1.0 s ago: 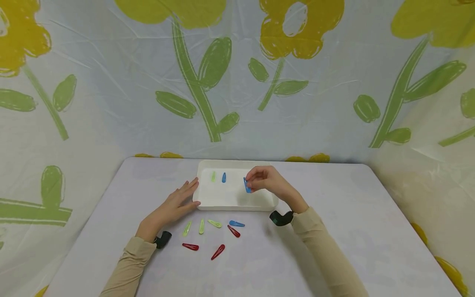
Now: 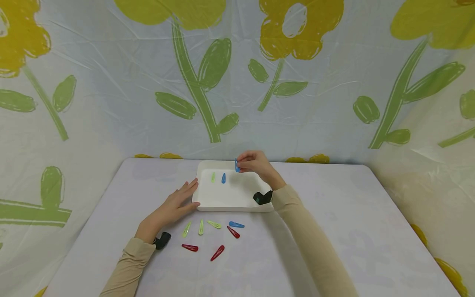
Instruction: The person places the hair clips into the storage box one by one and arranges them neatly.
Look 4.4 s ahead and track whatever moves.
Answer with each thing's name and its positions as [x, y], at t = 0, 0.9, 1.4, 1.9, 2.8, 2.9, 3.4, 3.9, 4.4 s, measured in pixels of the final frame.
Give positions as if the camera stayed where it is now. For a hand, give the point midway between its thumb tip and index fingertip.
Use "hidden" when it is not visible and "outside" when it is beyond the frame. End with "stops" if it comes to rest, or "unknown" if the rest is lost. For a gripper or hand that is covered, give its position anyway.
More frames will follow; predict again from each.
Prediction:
blue hair clip: [237, 166] [234, 171] [234, 177] stops
right hand: [238, 163] [235, 170] [234, 176] stops

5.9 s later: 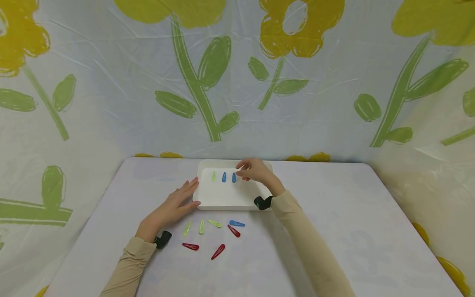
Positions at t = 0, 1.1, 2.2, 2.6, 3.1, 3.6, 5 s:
blue hair clip: [237, 223] [237, 223] [237, 225] hidden hidden hidden [243, 214]
right hand: [237, 172] [236, 204] [238, 229] [246, 235] [252, 230] [253, 231] [242, 215]

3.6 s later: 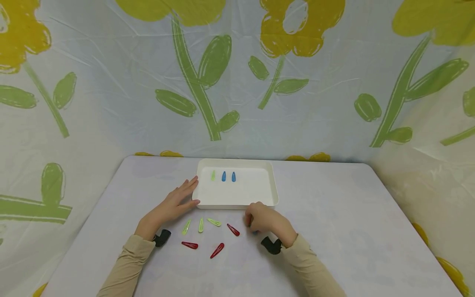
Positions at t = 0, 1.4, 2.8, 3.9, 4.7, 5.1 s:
blue hair clip: hidden [242, 213] [247, 176] [243, 167] [242, 174] [243, 176]
right hand: [252, 230] [242, 214] [246, 175] [243, 166] [244, 174] [243, 177]

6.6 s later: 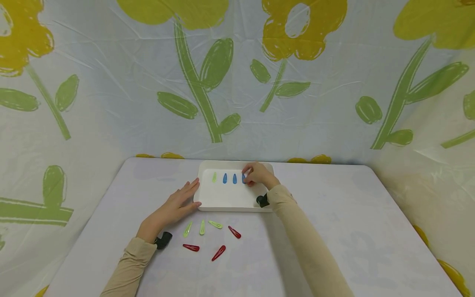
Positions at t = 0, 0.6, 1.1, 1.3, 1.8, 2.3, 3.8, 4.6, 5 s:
right hand: [244, 178] [245, 178] [243, 171] [243, 168] [242, 164] [239, 175] [237, 236] stops

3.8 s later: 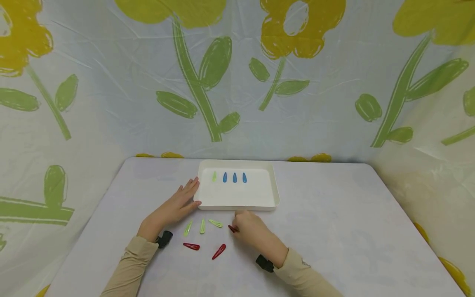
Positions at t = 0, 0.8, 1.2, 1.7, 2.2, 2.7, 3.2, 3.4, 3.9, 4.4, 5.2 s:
red hair clip: [233, 229] [231, 230] [231, 228] [233, 226] [233, 226] [233, 220] [234, 211] [235, 207] [241, 196] [247, 183] [255, 162]
right hand: [237, 235] [237, 235] [238, 233] [240, 231] [237, 229] [236, 223] [238, 215] [238, 211] [242, 200] [250, 185] [256, 163]

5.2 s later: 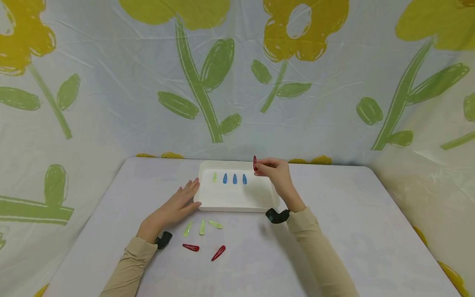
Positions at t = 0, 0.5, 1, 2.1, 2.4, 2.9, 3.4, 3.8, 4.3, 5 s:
red hair clip: [255, 163] [254, 163] [254, 168] [254, 179] stops
right hand: [257, 165] [256, 162] [255, 168] [258, 180] [258, 180] [259, 180] [258, 182] [257, 179] [254, 173] [237, 187]

